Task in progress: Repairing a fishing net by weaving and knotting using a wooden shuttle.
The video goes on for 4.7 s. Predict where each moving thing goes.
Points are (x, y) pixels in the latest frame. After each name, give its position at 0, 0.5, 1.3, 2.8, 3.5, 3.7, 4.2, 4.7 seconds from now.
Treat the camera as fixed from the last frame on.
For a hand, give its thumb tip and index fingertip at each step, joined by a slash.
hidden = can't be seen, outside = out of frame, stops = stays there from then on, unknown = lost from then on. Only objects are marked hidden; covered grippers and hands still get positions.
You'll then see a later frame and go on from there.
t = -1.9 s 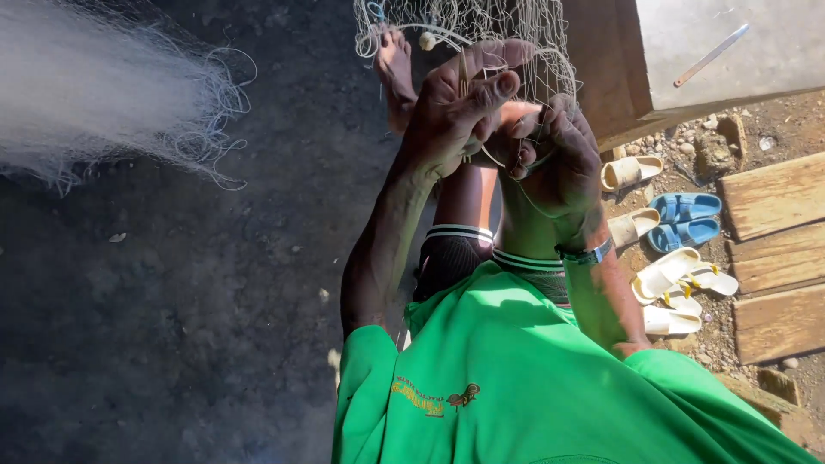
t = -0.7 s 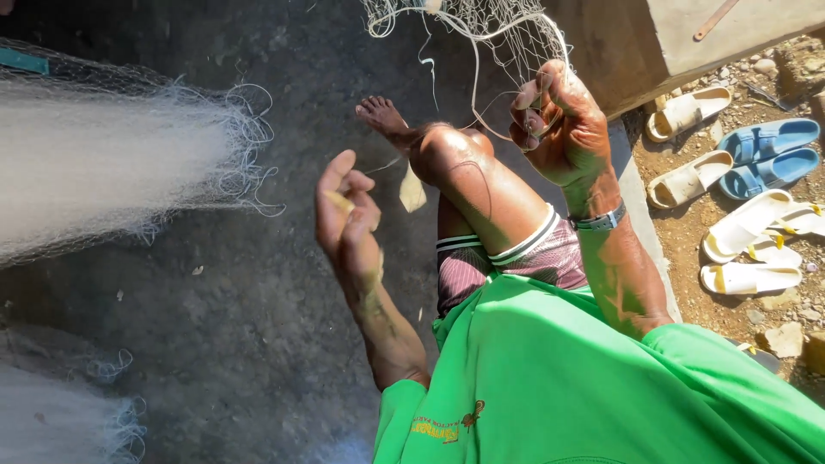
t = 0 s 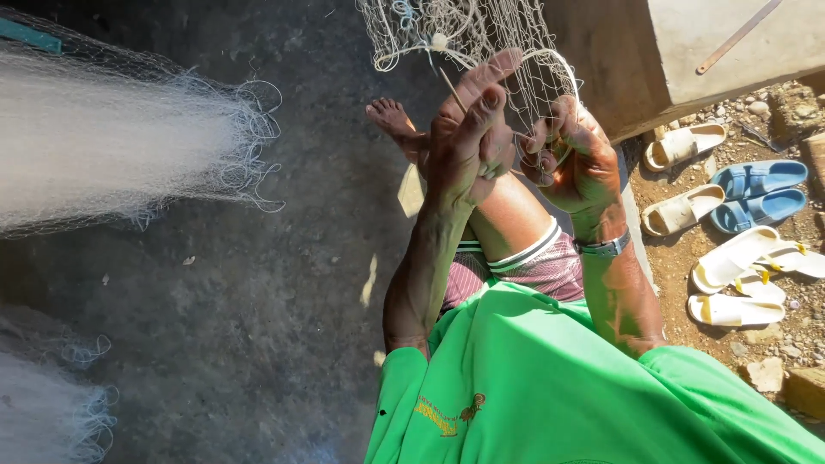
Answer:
white fishing net with rope and float: (483, 32) (492, 77) (498, 79) (522, 63) (515, 43) (522, 40) (514, 29) (529, 48)
thin wooden shuttle: (454, 93) (436, 148) (438, 154) (353, 142) (327, 147) hidden hidden hidden
metal hacksaw blade knife: (740, 36) (740, 36) (740, 36) (740, 36) (740, 36) (740, 36) (740, 36) (778, 39)
left hand: (491, 99)/(512, 65) (477, 137)/(481, 139) (470, 140)/(471, 146) (397, 143)/(395, 131) (352, 160)/(361, 136) (479, 178)/(481, 169) (810, 71)/(820, 51) (753, 44)/(753, 28)
right hand: (570, 123)/(555, 121) (553, 117)/(547, 115) (546, 107)/(542, 123) (563, 102)/(554, 107) (582, 109)/(575, 106) (586, 102)/(580, 106) (563, 80)/(556, 85) (551, 88)/(544, 92)

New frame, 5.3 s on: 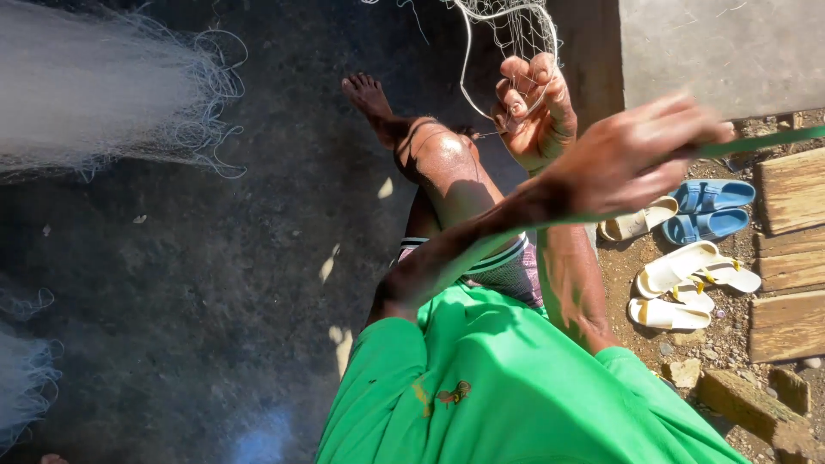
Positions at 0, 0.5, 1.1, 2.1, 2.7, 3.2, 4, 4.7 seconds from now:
white fishing net with rope and float: (509, 28) (528, 31) (478, 22) (469, 52) (491, 58) (491, 62) (480, 69) (470, 69)
metal hacksaw blade knife: (748, 143) (442, 123) (449, 116) (427, 141) (437, 127) (470, 137) (458, 137) (447, 161)
left hand: (683, 141)/(712, 127) (433, 125)/(448, 113) (433, 119)/(443, 106) (415, 146)/(417, 131) (457, 160)/(445, 124) (462, 137)/(450, 140) (450, 131)/(422, 151) (442, 152)/(407, 175)
right hand: (548, 79)/(542, 80) (531, 106)/(559, 104) (499, 125)/(526, 114) (471, 135)/(510, 130) (481, 138)/(519, 135) (478, 140)/(512, 142) (469, 144)/(502, 140) (468, 150)/(491, 147)

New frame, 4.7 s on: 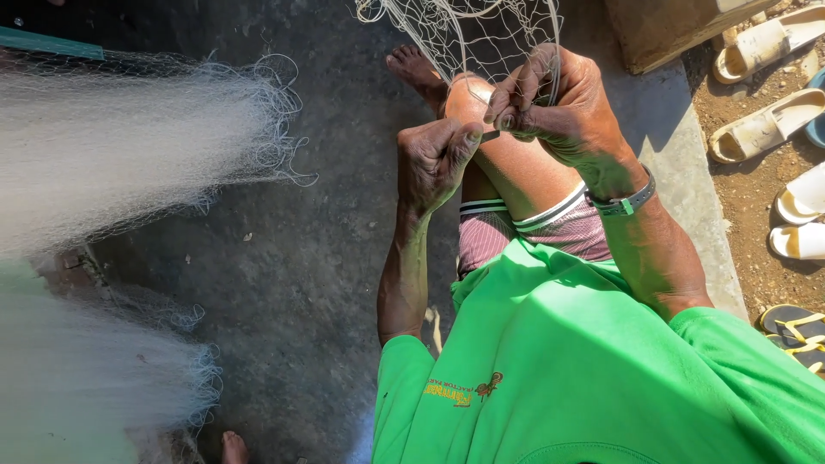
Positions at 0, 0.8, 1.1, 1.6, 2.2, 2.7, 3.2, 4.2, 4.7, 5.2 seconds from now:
white fishing net with rope and float: (487, 32) (490, 30) (491, 32) (493, 35) (502, 26) outside outside outside outside outside
thin wooden shuttle: hidden hidden hidden hidden hidden hidden hidden (474, 86) (466, 94) (490, 114)
metal hacksaw blade knife: (486, 137) (454, 108) (467, 113) (482, 110) (474, 127) outside outside stops
left hand: (475, 129)/(447, 161) (433, 114)/(461, 121) (507, 138)/(470, 112) (468, 120)/(483, 138) (465, 126)/(465, 165) outside outside (499, 68)/(504, 78) (503, 72)/(504, 78) (476, 56)/(478, 72)
right hand: (505, 118)/(529, 109) (506, 109)/(535, 93) (506, 112)/(535, 96) (502, 117)/(531, 100) (511, 88)/(542, 76) (547, 39)/(548, 26) (545, 51)/(553, 37) (564, 47)/(569, 32) (558, 51)/(570, 36) (533, 78)/(563, 46)

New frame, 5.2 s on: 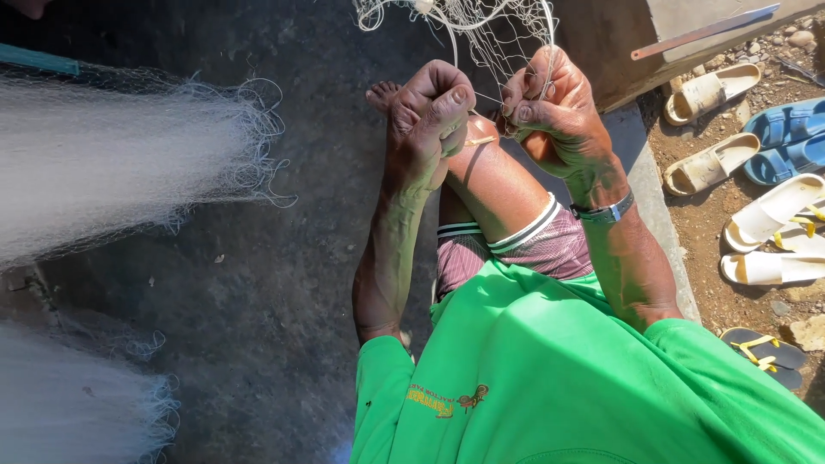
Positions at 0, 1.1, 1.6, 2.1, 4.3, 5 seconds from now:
white fishing net with rope and float: (490, 28) (520, 22) outside outside (493, 14) (451, 47)
thin wooden shuttle: (474, 142) (397, 140) (298, 168) (442, 73) (375, 255) (427, 133)
left hand: (464, 91)/(465, 105) (389, 143)/(386, 147) (304, 177)/(317, 169) (402, 63)/(418, 67) (363, 266)/(365, 256) (424, 147)/(425, 132)
right hand: (512, 113)/(538, 87) (556, 90)/(571, 79) (519, 84)/(551, 78) (573, 80)/(603, 68) (520, 101)/(549, 91) (476, 141)/(508, 129)

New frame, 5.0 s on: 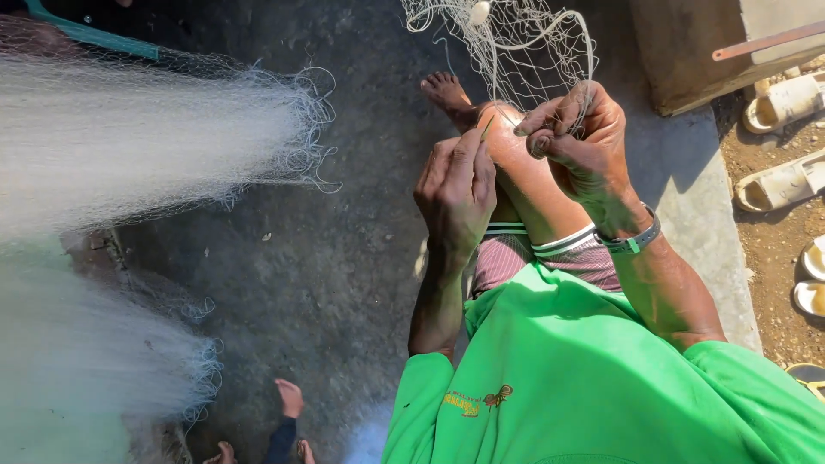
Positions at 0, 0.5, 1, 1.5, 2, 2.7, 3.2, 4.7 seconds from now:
white fishing net with rope and float: (516, 45) (531, 27) (533, 47) (512, 38) (534, 23) (551, 7) (546, 6) (547, 24)
thin wooden shuttle: (483, 131) (462, 169) (476, 172) (489, 175) (475, 170) (498, 127) hidden (511, 132)
left hand: (479, 145)/(481, 131) (460, 176)/(464, 146) (522, 214)/(532, 189) (499, 173)/(491, 146) (495, 154)/(497, 145) (498, 132)/(500, 132) (465, 149)/(472, 134) (501, 146)/(505, 129)
right hand: (532, 142)/(568, 132) (557, 128)/(594, 122) (552, 125)/(589, 118) (545, 131)/(581, 127) (572, 123)/(605, 115) (610, 117)/(642, 106) (604, 117)/(634, 107) (573, 118)/(605, 118)

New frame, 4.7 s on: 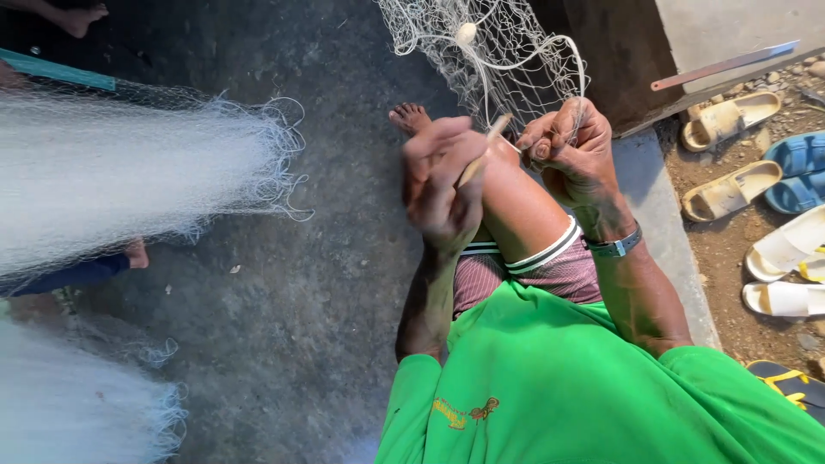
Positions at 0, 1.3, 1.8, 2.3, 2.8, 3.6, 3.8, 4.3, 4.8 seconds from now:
white fishing net with rope and float: (505, 54) (508, 61) (457, 44) (448, 56) (441, 65) (433, 62) (432, 66) (443, 60) (448, 67)
thin wooden shuttle: (482, 152) (485, 148) (471, 177) (458, 162) (473, 150) (468, 144) (454, 138) (448, 139) (448, 199)
left hand: (474, 166)/(477, 150) (468, 155)/(476, 141) (471, 170)/(479, 162) (452, 177)/(455, 163) (465, 166)/(471, 130) (467, 150)/(469, 133) (466, 149)/(464, 133) (446, 172)/(461, 165) (432, 217)/(443, 221)
right hand: (535, 139)/(564, 138) (544, 147)/(565, 143) (535, 110)/(513, 100) (486, 127)/(490, 124) (482, 136)/(487, 137) (481, 148)/(488, 150) (480, 155)/(488, 147) (486, 144)/(494, 143) (485, 144)/(490, 140)

